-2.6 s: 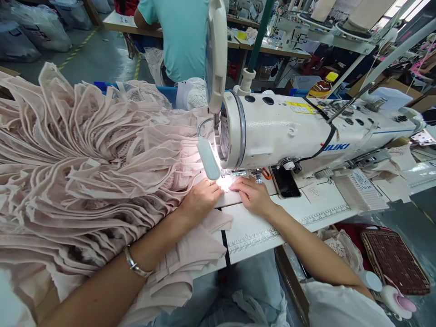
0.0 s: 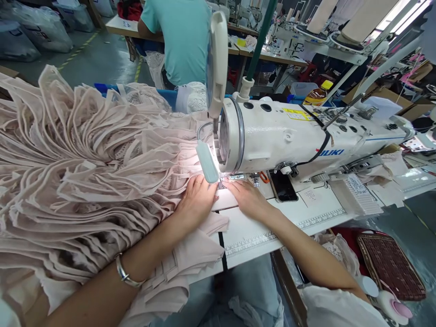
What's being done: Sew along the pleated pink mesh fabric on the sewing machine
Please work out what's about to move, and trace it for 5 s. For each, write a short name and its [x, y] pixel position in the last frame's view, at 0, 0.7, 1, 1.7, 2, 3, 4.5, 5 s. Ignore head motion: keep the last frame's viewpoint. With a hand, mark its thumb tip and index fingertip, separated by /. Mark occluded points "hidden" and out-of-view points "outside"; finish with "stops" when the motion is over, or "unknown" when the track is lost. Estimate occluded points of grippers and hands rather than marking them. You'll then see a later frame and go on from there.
pink mesh garment piece: [206, 193] [205, 194] [205, 194] [205, 192] [205, 193] [203, 178] [184, 175] [184, 175]
pink mesh garment piece: [211, 224] [211, 224] [211, 224] [211, 224] [211, 224] [211, 224] [206, 194] [208, 193]
small pink fastener tab: [228, 197] [229, 196] [229, 196] [227, 195] [227, 196] [230, 188] hidden hidden
small pink fastener tab: hidden hidden hidden hidden hidden hidden [310, 199] [294, 193]
left hand: [213, 193]/[217, 186] [215, 186]/[218, 182] [216, 187]/[220, 181] [215, 186]/[216, 179] [214, 186]/[217, 180] [201, 179]/[208, 176] [206, 205]/[208, 209] [217, 205]/[212, 209]
right hand: [239, 192]/[221, 185] [239, 189]/[226, 188] [240, 191]/[224, 183] [239, 191]/[223, 183] [237, 191]/[223, 184] [236, 187]/[227, 184] [311, 200]/[309, 197] [309, 196]/[306, 189]

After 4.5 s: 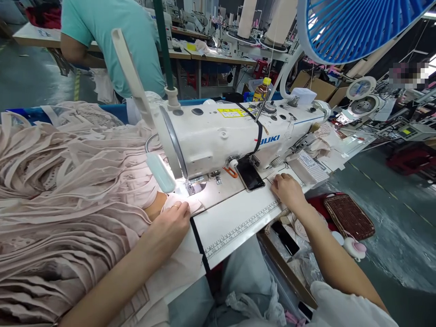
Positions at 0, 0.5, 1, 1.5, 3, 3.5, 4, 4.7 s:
small pink fastener tab: [276, 182] [259, 180] [208, 198] [205, 199] [200, 200] [197, 201] [200, 201] [197, 204]
left hand: [179, 215]/[184, 219] [189, 212]/[187, 218] [188, 214]/[190, 217] [190, 214]/[190, 214] [189, 206]/[192, 210] [174, 212]/[191, 194] [190, 215]/[199, 201] [184, 209]/[191, 208]
right hand: [276, 182]/[275, 181] [270, 180]/[268, 174] [222, 193]/[215, 195] [216, 197]/[216, 200] [203, 193]/[202, 195] [201, 192]/[201, 196] [201, 191]/[202, 196] [200, 200]/[194, 200]

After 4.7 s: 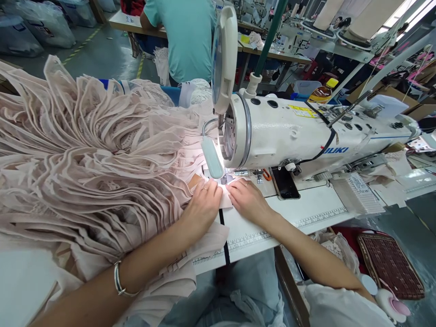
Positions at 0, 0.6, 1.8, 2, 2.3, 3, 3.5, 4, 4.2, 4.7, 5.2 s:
left hand: [215, 197]/[220, 197] [225, 200]/[230, 193] [222, 196]/[230, 188] [221, 195]/[229, 187] [223, 194]/[229, 186] [211, 187]/[217, 189] [212, 191]/[221, 192] [219, 194]/[224, 196] [219, 194]/[225, 196] [218, 195]/[223, 198] [214, 196]/[223, 194]
right hand: [230, 192]/[224, 191] [238, 189]/[224, 183] [238, 185]/[225, 181] [238, 184]/[226, 182] [237, 183]/[225, 183] [241, 190]/[224, 187] [243, 188]/[228, 185] [243, 187]/[229, 189] [243, 187]/[230, 191] [243, 189]/[230, 193] [242, 193]/[229, 198]

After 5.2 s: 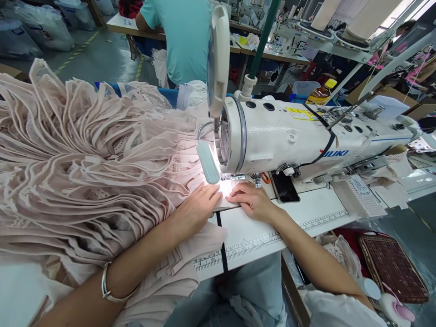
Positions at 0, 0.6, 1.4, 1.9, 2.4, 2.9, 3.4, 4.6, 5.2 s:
left hand: [212, 200]/[221, 198] [210, 196]/[220, 196] [213, 193]/[213, 200] [200, 193]/[206, 197] [205, 184]/[209, 185] [205, 185]/[208, 186] [205, 185]/[207, 186] [211, 197]/[212, 206] [206, 214]/[221, 201]
right hand: [241, 197]/[227, 201] [239, 194]/[224, 196] [240, 191]/[222, 185] [238, 190]/[224, 183] [242, 191]/[227, 186] [241, 193]/[224, 183] [239, 192]/[225, 181] unknown

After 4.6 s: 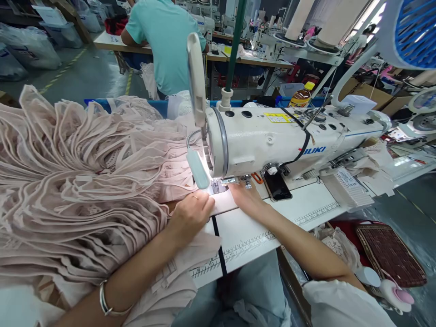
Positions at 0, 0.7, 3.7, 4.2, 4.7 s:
labeled pack of pink tabs: [346, 186] [346, 186] [252, 288] [253, 286] [270, 282]
empty clear plastic bag: hidden hidden [368, 319] [429, 320] [399, 274]
left hand: [205, 202]/[207, 211] [202, 220]/[217, 205] [286, 316]/[263, 278] [277, 310]/[258, 276] [285, 303]/[278, 279]

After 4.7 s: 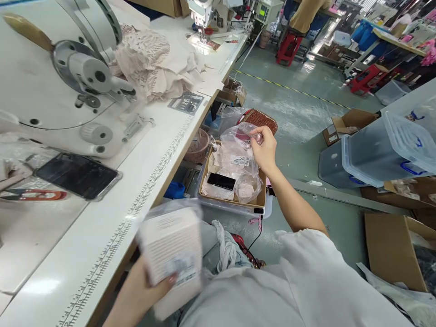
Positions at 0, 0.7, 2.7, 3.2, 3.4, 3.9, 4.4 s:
labeled pack of pink tabs: [172, 259] [223, 205] hidden hidden hidden [117, 264] [142, 307]
empty clear plastic bag: [238, 151] [248, 184] hidden hidden hidden hidden hidden
left hand: [178, 269]/[170, 255] [226, 213]/[220, 196] unknown
right hand: [253, 138]/[251, 136] [261, 191]/[252, 178] unknown

